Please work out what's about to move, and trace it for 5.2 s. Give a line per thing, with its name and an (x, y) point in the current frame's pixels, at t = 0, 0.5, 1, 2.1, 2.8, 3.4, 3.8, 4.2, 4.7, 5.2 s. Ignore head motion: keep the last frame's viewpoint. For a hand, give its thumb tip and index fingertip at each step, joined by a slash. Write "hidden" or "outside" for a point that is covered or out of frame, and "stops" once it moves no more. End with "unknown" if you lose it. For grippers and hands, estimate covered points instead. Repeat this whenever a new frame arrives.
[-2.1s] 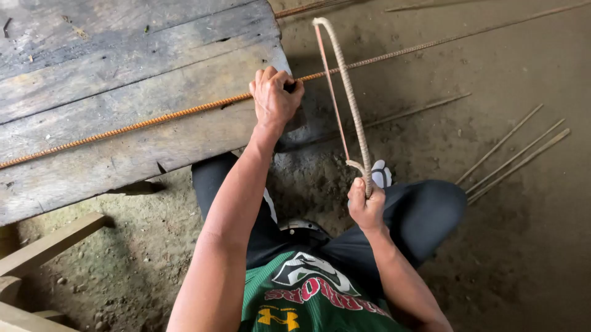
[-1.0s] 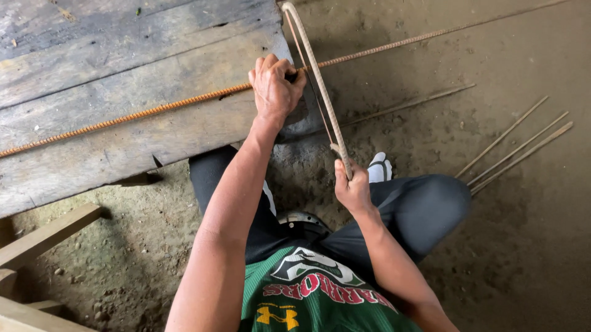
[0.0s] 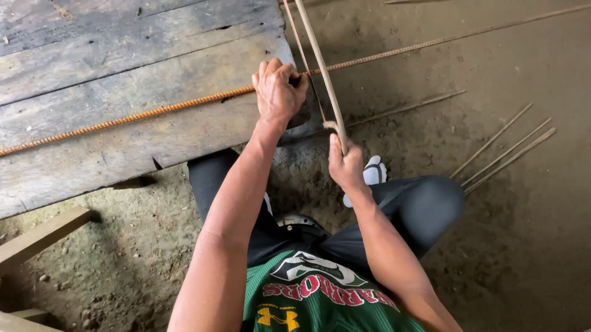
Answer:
hacksaw with bent rebar frame: (321, 66) (325, 57) (324, 56) (333, 83) (325, 43) outside (261, 34) stops
short thin rebar piece: (379, 116) (379, 116) (379, 116) (379, 116) (379, 116) (379, 116) (379, 116) (379, 116) (379, 116) (367, 127)
right hand: (331, 143)/(337, 159) (332, 127)/(332, 144) (329, 124)/(333, 146) (340, 157)/(328, 150) (333, 117)/(342, 135) (270, 21)/(296, 28) unknown

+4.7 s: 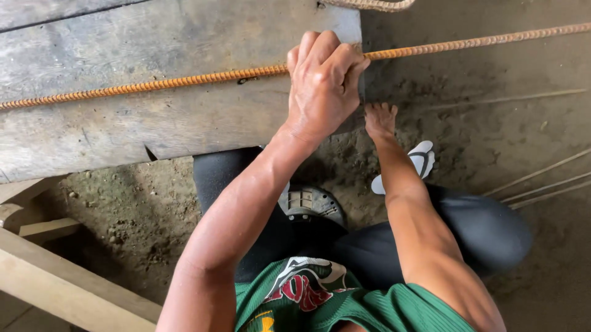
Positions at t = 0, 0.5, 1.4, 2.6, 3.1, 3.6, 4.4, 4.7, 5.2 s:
hacksaw with bent rebar frame: (365, 4) (365, 4) (365, 4) (365, 4) (365, 4) (365, 4) (365, 4) (365, 4) outside
long rusty ribbed rebar: (323, 63) (323, 67) (329, 58) (312, 46) (303, 33) (312, 52) (291, 63) (294, 64) (311, 59)
short thin rebar piece: (443, 106) (431, 124) (385, 104) hidden hidden hidden (295, 135) stops
left hand: (358, 57)/(351, 73) (350, 63)/(350, 74) (365, 54)/(356, 63) (341, 56)/(345, 51) (351, 57)/(339, 28) (339, 53)/(335, 57) (263, 6)/outside (264, 11)/outside (269, 14)/outside
right hand: (368, 117)/(368, 114) (376, 126)/(370, 124) (364, 122)/(360, 121) (319, 141)/(316, 144) (292, 107)/(289, 110) (425, 96)/(415, 94) (411, 49)/(405, 40) (410, 32)/(411, 18) (339, 18)/outside

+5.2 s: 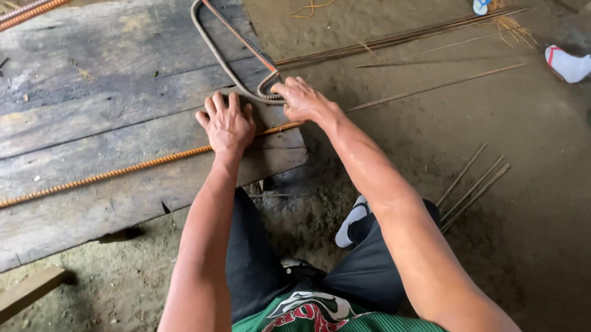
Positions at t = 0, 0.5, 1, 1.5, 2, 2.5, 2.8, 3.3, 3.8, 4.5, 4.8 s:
hacksaw with bent rebar frame: (231, 53) (297, 67) (344, 132) (325, 130) (323, 133) (328, 156) (309, 108) (315, 104) (304, 105) (316, 134) (298, 97)
left hand: (250, 109)/(236, 105) (247, 108)/(234, 104) (247, 111)/(235, 105) (248, 111)/(235, 106) (247, 112)/(235, 96) (246, 109)/(236, 102) (243, 108)/(235, 96) (246, 110)/(239, 101) (270, 132)/(268, 125) (278, 121)/(262, 97) (275, 118)/(260, 93)
right hand: (287, 108)/(274, 91) (327, 115)/(325, 125) (351, 201)/(355, 218) (341, 204)/(347, 218) (340, 206)/(348, 223) (343, 226)/(341, 234) (323, 161)/(326, 177) (343, 176)/(342, 180) (329, 155)/(321, 148) (340, 201)/(329, 200) (324, 144)/(315, 152)

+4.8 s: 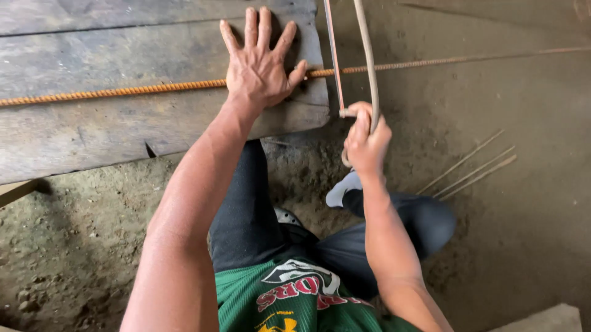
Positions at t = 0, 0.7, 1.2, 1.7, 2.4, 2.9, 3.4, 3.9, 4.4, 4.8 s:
hacksaw with bent rebar frame: (358, 51) (353, 42) (352, 55) (359, 118) (360, 107) (357, 122) (348, 43) (351, 25) (358, 89) (354, 89)
right hand: (362, 115)/(346, 121) (358, 105)/(345, 107) (359, 135)/(343, 137) (366, 196)/(354, 192) (365, 184)/(353, 180) (363, 197)/(356, 189) (357, 122)/(346, 121) (359, 101)/(346, 103) (365, 166)/(352, 162) (359, 172)/(345, 165)

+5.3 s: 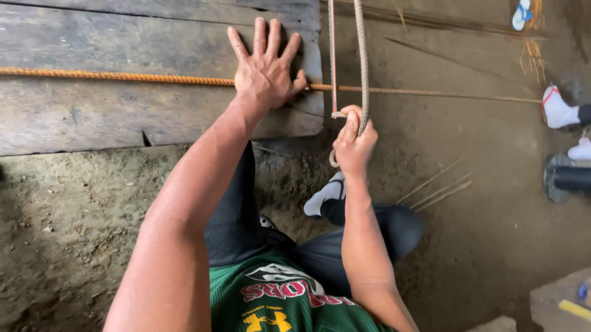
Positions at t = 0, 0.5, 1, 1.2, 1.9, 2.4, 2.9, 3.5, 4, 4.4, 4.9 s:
hacksaw with bent rebar frame: (355, 53) (353, 67) (358, 136) (360, 49) (356, 49) (356, 92) (355, 137) (351, 134) (353, 47) (351, 49) (348, 51)
long rusty ribbed rebar: (295, 86) (295, 85) (299, 87) (298, 84) (298, 86) (296, 87) (296, 87) (296, 87) (301, 84) (308, 81) (306, 83)
left hand: (304, 71)/(296, 34) (306, 70)/(297, 33) (305, 72)/(298, 34) (305, 73)/(298, 34) (305, 71)/(297, 32) (304, 71)/(296, 34) (304, 70)/(296, 33) (304, 71)/(297, 34) (310, 74)/(298, 37) stops
right hand: (353, 118)/(340, 118) (356, 140)/(339, 143) (358, 201)/(347, 200) (356, 118)/(345, 118) (353, 114)/(342, 114) (358, 159)/(344, 162) (356, 203)/(343, 200) (350, 204)/(341, 199) (352, 117)/(346, 110) (343, 121)/(338, 130) (341, 121)/(337, 126)

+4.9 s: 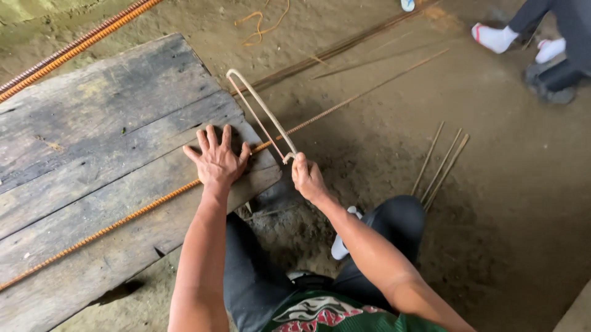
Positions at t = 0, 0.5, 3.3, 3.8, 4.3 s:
hacksaw with bent rebar frame: (266, 118) (259, 119) (293, 150) (263, 108) (282, 131)
right hand: (292, 165)/(294, 169) (284, 163)/(290, 184) (333, 206)/(328, 208) (302, 149)/(297, 158) (322, 186)/(308, 184)

